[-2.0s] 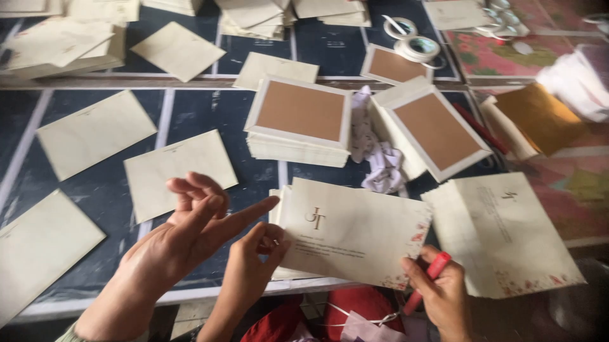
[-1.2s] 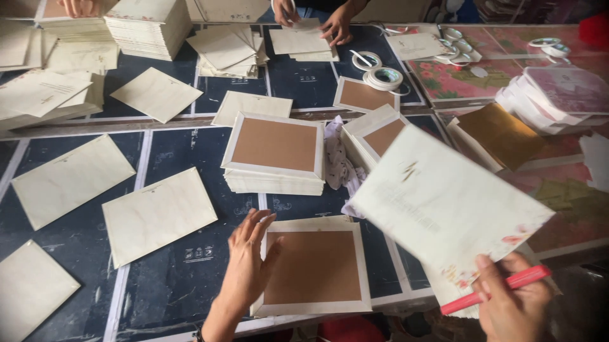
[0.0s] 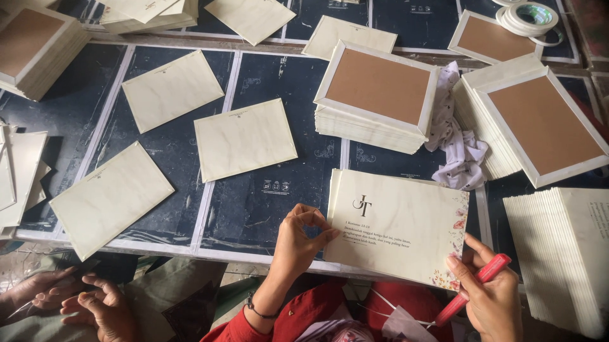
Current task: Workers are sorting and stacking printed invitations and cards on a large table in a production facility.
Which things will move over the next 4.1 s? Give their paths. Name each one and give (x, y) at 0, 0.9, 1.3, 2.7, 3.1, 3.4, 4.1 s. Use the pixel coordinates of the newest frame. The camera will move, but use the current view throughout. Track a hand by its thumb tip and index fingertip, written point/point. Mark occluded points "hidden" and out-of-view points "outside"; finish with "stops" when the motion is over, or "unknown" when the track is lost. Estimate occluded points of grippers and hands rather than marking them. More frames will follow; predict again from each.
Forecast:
red stick-shaped tool: (471, 290) (473, 289) (471, 286) (469, 272) (472, 286) (485, 292) (355, 221)
cream floral folded invitation: (398, 228) (399, 229) (386, 225) (384, 226) (383, 227) (388, 222) (389, 190)
left hand: (338, 232)/(329, 233) (337, 235)/(329, 236) (330, 235)/(322, 237) (347, 201)/(346, 171) (334, 255)/(323, 218) (320, 245)/(334, 197) (354, 165)/(344, 173)
right hand: (451, 262)/(461, 235) (452, 263)/(462, 237) (442, 260)/(455, 244) (436, 263)/(447, 236) (440, 275)/(446, 249) (552, 248)/(460, 232) (359, 233)/(352, 222)

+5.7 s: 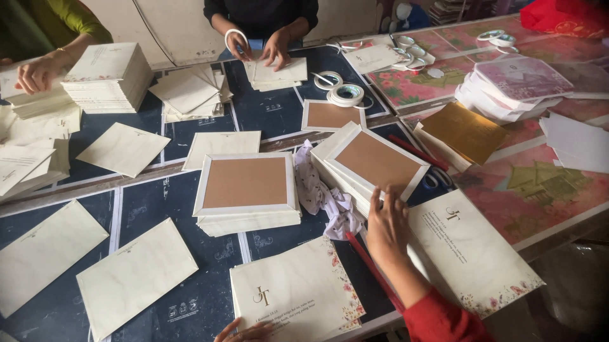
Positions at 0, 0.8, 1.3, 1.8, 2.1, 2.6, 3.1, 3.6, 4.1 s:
marble board with brown back: (377, 164) (421, 130) (439, 139) (501, 174) (482, 185) (461, 185) stops
marble board with brown back: hidden (357, 161) (357, 161) (357, 161) (357, 161) (357, 161) (357, 162) (355, 160) (262, 298)
left hand: outside/(275, 329) (262, 337)/(267, 338) (236, 307)/(262, 311) (253, 332)/(263, 336) (264, 336)/(265, 337) (262, 338)/(267, 340) (265, 335)/(266, 335) (266, 338)/(266, 339) outside/(219, 322)
right hand: (380, 217)/(376, 189) (471, 151)/(465, 143) (498, 169)/(506, 160) (536, 207)/(545, 202) (492, 185)/(518, 173) (384, 177)/(413, 162) (382, 176)/(414, 161) (393, 161)/(410, 144) (344, 261)/(342, 241)

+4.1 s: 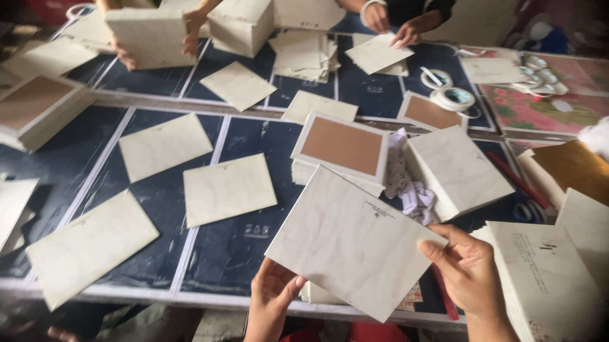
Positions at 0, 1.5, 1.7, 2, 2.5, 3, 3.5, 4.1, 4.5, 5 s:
red stick-shaped tool: (444, 293) (444, 293) (444, 293) (444, 293) (444, 293) (444, 293) (444, 293) (444, 293) (437, 256) (446, 295)
cream floral folded invitation: (229, 189) (229, 189) (229, 189) (229, 189) (229, 189) (229, 189) (229, 189) (229, 189) (221, 179) (316, 258)
marble board with brown back: (354, 242) (318, 274) (326, 276) (329, 277) (304, 280) (359, 262) (358, 258) (358, 264) stops
left hand: (303, 277)/(296, 252) (242, 249)/(305, 265) (271, 269)/(327, 268) (266, 245)/(335, 259) (116, 268)/(130, 248) (287, 300)/(293, 287) (325, 307)/(290, 254) (283, 246)/(266, 245) (224, 195)/(225, 194) (298, 249)/(320, 228)
right hand: (425, 246)/(428, 228) (362, 249)/(365, 264) (380, 244)/(367, 251) (372, 256)/(374, 248) (354, 273)/(358, 260) (430, 273)/(425, 263) (402, 308)/(401, 284) (426, 272)/(438, 259) (430, 276)/(438, 267) (403, 314)/(408, 292)

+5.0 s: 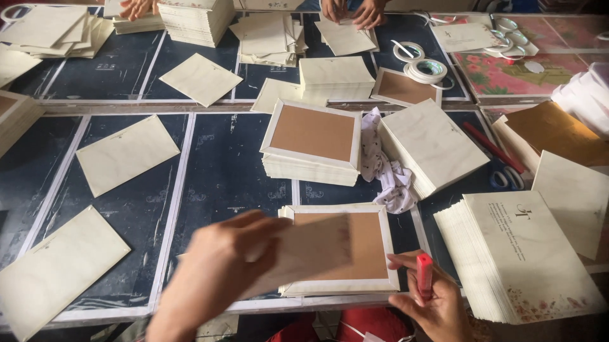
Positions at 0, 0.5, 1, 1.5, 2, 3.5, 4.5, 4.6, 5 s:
red stick-shaped tool: (424, 276) (450, 262) (408, 252) (404, 251) (406, 245) (392, 239) (412, 269) (420, 266) (429, 273)
cream floral folded invitation: (290, 255) (378, 236) (347, 243) (346, 246) (346, 245) (330, 248) (340, 245) (341, 246) (344, 209)
left hand: (272, 247)/(292, 223) (306, 262)/(295, 250) (291, 267)/(286, 269) (295, 270)/(289, 271) (290, 271)/(285, 271) (285, 273)/(269, 282) (291, 275)/(288, 255) (284, 273)/(286, 250) (303, 194)/(288, 203)
right hand: (389, 296)/(392, 274) (427, 269)/(441, 287) (402, 264)/(408, 242) (402, 263)/(407, 241) (398, 262)/(407, 248) (385, 269)/(382, 249) (400, 271)/(395, 257) (420, 260)/(401, 252) (416, 261)/(425, 233)

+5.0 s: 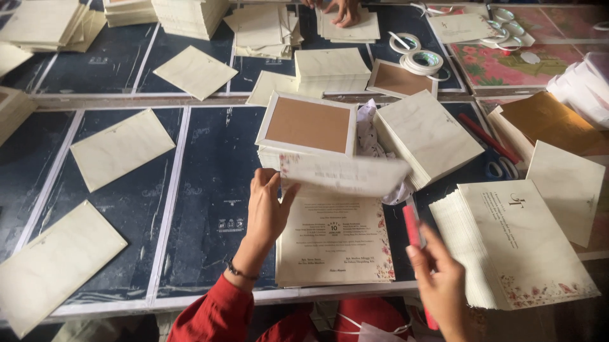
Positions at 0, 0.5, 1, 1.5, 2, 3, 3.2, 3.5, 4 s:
red stick-shaped tool: (420, 258) (345, 220) (368, 229) (287, 224) (416, 250) (397, 252) (406, 254) (424, 254) (445, 258)
cream floral folded invitation: (338, 199) (327, 206) (330, 235) (334, 238) (334, 238) hidden hidden hidden hidden
cream floral folded invitation: (122, 149) (122, 149) (122, 149) (122, 149) (122, 149) (122, 149) (122, 149) (122, 149) (158, 144)
marble board with brown back: (308, 125) (308, 125) (308, 125) (308, 125) (311, 119) (338, 236) stops
left hand: (297, 186)/(282, 194) (284, 184)/(272, 200) (275, 209)/(289, 198) (257, 185)/(266, 177) (274, 143)/(272, 119) (316, 281)/(277, 243) (296, 270)/(283, 254) (183, 173)/(158, 153) (159, 138)/(144, 135)
right hand: (409, 250)/(418, 222) (336, 225)/(340, 201) (366, 244)/(366, 228) (305, 238)/(289, 213) (412, 236)/(413, 222) (381, 281)/(398, 254) (388, 283)/(403, 256) (406, 270)/(410, 247) (416, 264)/(417, 251)

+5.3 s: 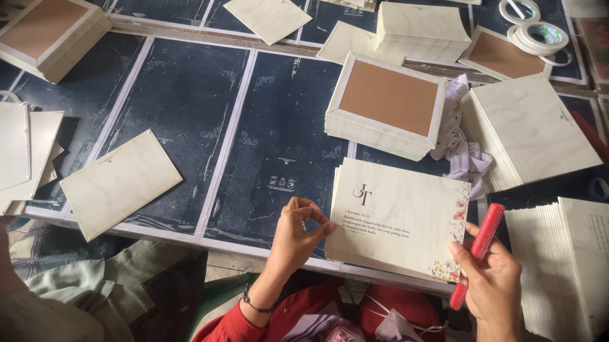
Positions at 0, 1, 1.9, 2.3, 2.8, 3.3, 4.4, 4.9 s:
red stick-shaped tool: (477, 256) (467, 254) (465, 256) (468, 255) (447, 243) (431, 243) (476, 286) (494, 292)
cream floral folded invitation: (398, 219) (384, 218) (385, 221) (393, 219) (381, 222) (376, 224) (387, 223) (388, 219)
left hand: (334, 226)/(328, 226) (327, 229)/(321, 230) (328, 230)/(320, 232) (334, 229)/(323, 231) (325, 230)/(313, 221) (324, 236)/(320, 207) (348, 268)/(348, 218) (353, 265)/(355, 219)
right hand: (453, 245)/(465, 223) (440, 248)/(449, 236) (440, 249)/(448, 238) (443, 250)/(451, 237) (438, 248)/(442, 238) (432, 252)/(434, 229) (461, 266)/(450, 251) (523, 265)/(471, 238)

